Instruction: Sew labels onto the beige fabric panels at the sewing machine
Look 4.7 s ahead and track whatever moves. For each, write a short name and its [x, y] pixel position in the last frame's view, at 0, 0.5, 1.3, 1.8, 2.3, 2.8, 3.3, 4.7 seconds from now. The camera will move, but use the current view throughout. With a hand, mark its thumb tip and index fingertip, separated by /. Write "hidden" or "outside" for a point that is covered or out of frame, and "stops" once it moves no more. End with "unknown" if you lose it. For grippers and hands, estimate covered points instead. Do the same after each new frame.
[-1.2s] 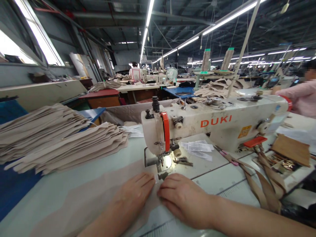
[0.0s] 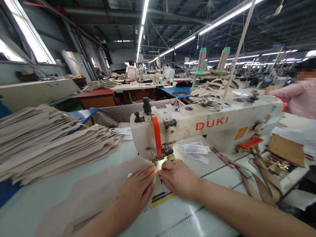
beige fabric panel with zipper: [101, 199] [103, 198] outside [36, 190] [31, 151] [43, 151] stops
white label strip: [142, 173] [142, 173] [122, 203] hidden hidden hidden hidden hidden
left hand: [151, 184]/[158, 173] [152, 182]/[157, 172] [111, 230]/[111, 192] unknown
right hand: [161, 178]/[161, 180] [161, 178]/[163, 180] [160, 184]/[160, 187] [161, 188]/[158, 193] [162, 189]/[159, 194] [163, 195]/[157, 193] stops

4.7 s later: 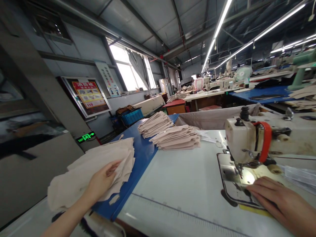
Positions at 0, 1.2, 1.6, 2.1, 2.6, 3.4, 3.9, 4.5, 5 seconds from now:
beige fabric panel with zipper: hidden [170, 182] [185, 183] [183, 185] [187, 184] [199, 180] [198, 169] [199, 165] [207, 176]
white label strip: hidden hidden hidden hidden hidden hidden [296, 167] [301, 167] [229, 189]
right hand: [254, 193]/[244, 190] [248, 194]/[247, 201] [208, 186]/[212, 186] [215, 182]/[216, 185] [234, 196]/[237, 201] [237, 203]/[242, 207] outside outside unknown

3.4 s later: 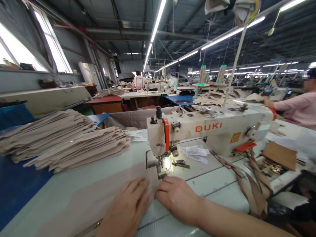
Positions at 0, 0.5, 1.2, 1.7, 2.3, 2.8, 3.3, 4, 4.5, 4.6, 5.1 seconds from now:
beige fabric panel with zipper: [104, 207] [111, 190] [111, 186] [102, 204] [103, 206] [102, 206] [101, 204] [104, 204] [101, 207] [101, 208] [111, 194]
white label strip: hidden [191, 151] [193, 150] [146, 194] [141, 178] [144, 181] [145, 179] [145, 178] [144, 180] [144, 180] [148, 173]
left hand: [147, 192]/[151, 184] [149, 191]/[152, 174] [148, 189]/[151, 173] [156, 217]/[168, 204] [147, 182]/[153, 182] [149, 181]/[155, 185] [149, 183]/[158, 183] [149, 182]/[158, 182] [151, 188]/[158, 180] [152, 189]/[158, 180] [157, 182]/[162, 173]
right hand: [156, 201]/[160, 201] [199, 152]/[198, 155] [203, 151]/[202, 154] unknown

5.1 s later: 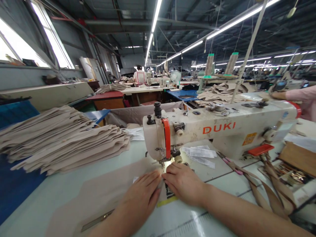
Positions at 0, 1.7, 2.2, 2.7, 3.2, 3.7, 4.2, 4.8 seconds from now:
beige fabric panel with zipper: [106, 201] [86, 223] [62, 173] [42, 130] [75, 141] stops
white label strip: [147, 177] [137, 186] [109, 155] [81, 125] hidden hidden hidden hidden
left hand: [157, 188]/[163, 177] [142, 208]/[151, 187] unknown
right hand: [165, 181]/[166, 183] [167, 185]/[168, 190] [166, 189]/[166, 198] [167, 189]/[166, 198] [167, 198]/[163, 199] [166, 200]/[163, 198] [167, 196]/[165, 199] [154, 213]/[153, 201]

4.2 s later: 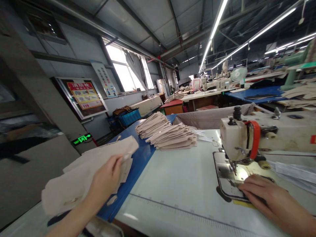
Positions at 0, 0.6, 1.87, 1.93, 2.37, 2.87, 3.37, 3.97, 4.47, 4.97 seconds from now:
beige fabric panel with zipper: [89, 174] [197, 178] [203, 161] [203, 161] [200, 163] [190, 177] [190, 176] [194, 169] [197, 171] [199, 169]
white label strip: hidden hidden [284, 162] [284, 162] [291, 163] [243, 194] [227, 181] [222, 168] [227, 176] [228, 175]
left hand: [119, 161]/[122, 161] [220, 197]/[223, 193] [218, 184]/[213, 166] [217, 184]/[213, 166] [218, 182]/[217, 168] [232, 193]/[243, 190] [224, 177]/[225, 185] [223, 170]/[226, 173] [223, 175]/[230, 183] [223, 174]/[231, 180]
right hand: [244, 191]/[240, 193] [230, 197]/[227, 188] outside/[315, 176] outside/[315, 176] outside/[315, 174] [238, 189]/[243, 195] [231, 186]/[228, 183] [238, 190]/[231, 189] [237, 199]/[233, 199] [238, 200]/[232, 199]

